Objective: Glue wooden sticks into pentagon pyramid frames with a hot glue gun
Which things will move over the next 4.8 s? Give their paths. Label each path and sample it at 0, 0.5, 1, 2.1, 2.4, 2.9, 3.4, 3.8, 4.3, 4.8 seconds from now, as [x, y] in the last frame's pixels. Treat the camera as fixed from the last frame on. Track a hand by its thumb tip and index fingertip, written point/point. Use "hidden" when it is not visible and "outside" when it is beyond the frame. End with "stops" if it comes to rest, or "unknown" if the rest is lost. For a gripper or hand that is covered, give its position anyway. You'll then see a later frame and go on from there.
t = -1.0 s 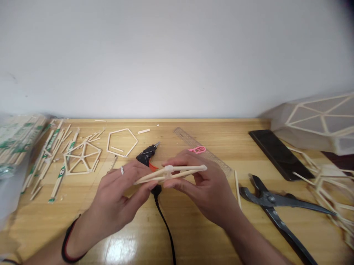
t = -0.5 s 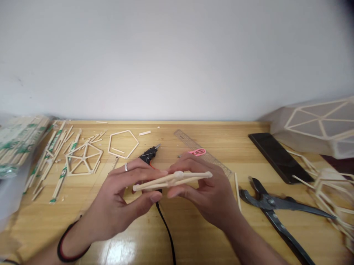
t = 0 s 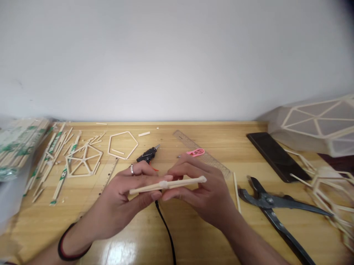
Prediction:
wooden stick pentagon pyramid frame: [165, 185] [165, 185] [163, 185] [163, 177] [160, 178] [158, 186] [153, 178] [151, 176] [153, 172] [155, 176]
left hand: [160, 191]/[174, 192] [162, 191]/[174, 179] [160, 188]/[173, 185] [157, 182]/[166, 180] [160, 188]/[163, 186] [158, 187]/[163, 186] [155, 183]/[156, 185] [154, 179]/[153, 185] [156, 178]/[155, 175] [158, 180]/[154, 179]
right hand: [156, 194]/[167, 183] [158, 187]/[169, 184] [156, 184]/[166, 185] [160, 180]/[159, 179] [156, 181]/[158, 182] [156, 184]/[160, 184] [155, 188]/[154, 184] [156, 185]/[154, 179] [160, 177]/[164, 182] [155, 182]/[156, 180]

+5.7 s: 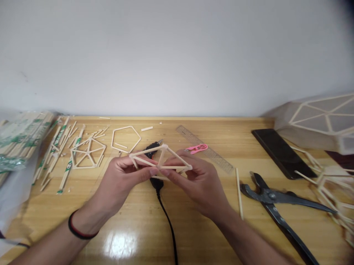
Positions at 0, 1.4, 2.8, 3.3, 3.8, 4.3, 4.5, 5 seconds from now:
left hand: [161, 168]/[160, 168] [159, 166]/[161, 165] [155, 159]/[156, 168] [160, 169]/[157, 174] [162, 168]/[159, 170] [158, 166]/[153, 164] [156, 165]/[151, 164] [159, 165]/[159, 166]

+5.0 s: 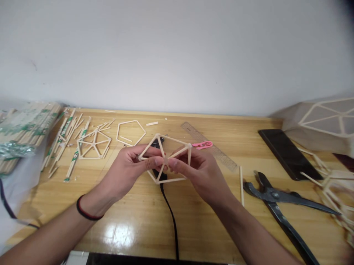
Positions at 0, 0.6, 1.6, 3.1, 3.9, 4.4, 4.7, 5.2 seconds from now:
wooden stick pentagon pyramid frame: [165, 160] [157, 156] [164, 149] [166, 152] [169, 143] [173, 139] [172, 141] [154, 125]
left hand: [166, 157]/[165, 159] [164, 156]/[156, 163] [146, 148]/[153, 143] [146, 151]/[158, 147] [161, 157]/[160, 169] [163, 159]/[164, 159] [160, 157]/[154, 167] [149, 146]/[146, 155]
right hand: [165, 160]/[168, 165] [165, 159]/[162, 160] [185, 150]/[178, 147] [180, 151]/[171, 149] [176, 152]/[173, 153] [180, 149]/[175, 147] [180, 151]/[175, 149] [185, 144]/[182, 139]

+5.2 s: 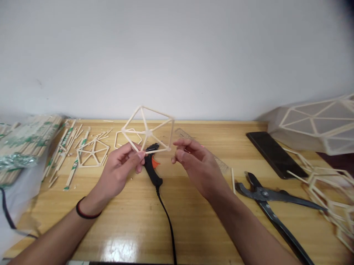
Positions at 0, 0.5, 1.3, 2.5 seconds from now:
right hand: [176, 149]/[173, 144] [174, 156]/[175, 146] [176, 149]/[174, 145] [173, 156]/[175, 151]

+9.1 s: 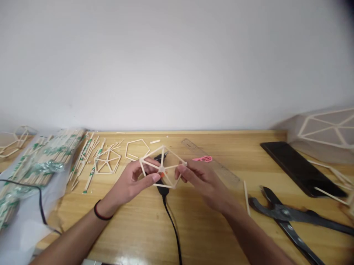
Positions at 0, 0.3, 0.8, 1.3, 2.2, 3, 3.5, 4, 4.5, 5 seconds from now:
wooden stick pentagon pyramid frame: [162, 169] [160, 170] [158, 172] [158, 170] [161, 178] [162, 181] [162, 180] [163, 180] [166, 175] [166, 175]
left hand: [161, 175]/[163, 174] [165, 175]/[162, 180] [162, 175]/[158, 180] [161, 172]/[160, 174] [164, 182]/[159, 182] [162, 185]/[157, 183] [163, 184]/[156, 180] [159, 182]/[158, 175] [159, 173]/[165, 173] [160, 174]/[169, 175]
right hand: [179, 163]/[180, 181] [176, 168]/[175, 184] [171, 169]/[171, 184] [172, 168]/[171, 182] [165, 181]/[164, 182] [165, 184]/[162, 184] [165, 183]/[165, 182] [166, 178]/[166, 180] [166, 175]/[170, 176] [171, 176]/[166, 175]

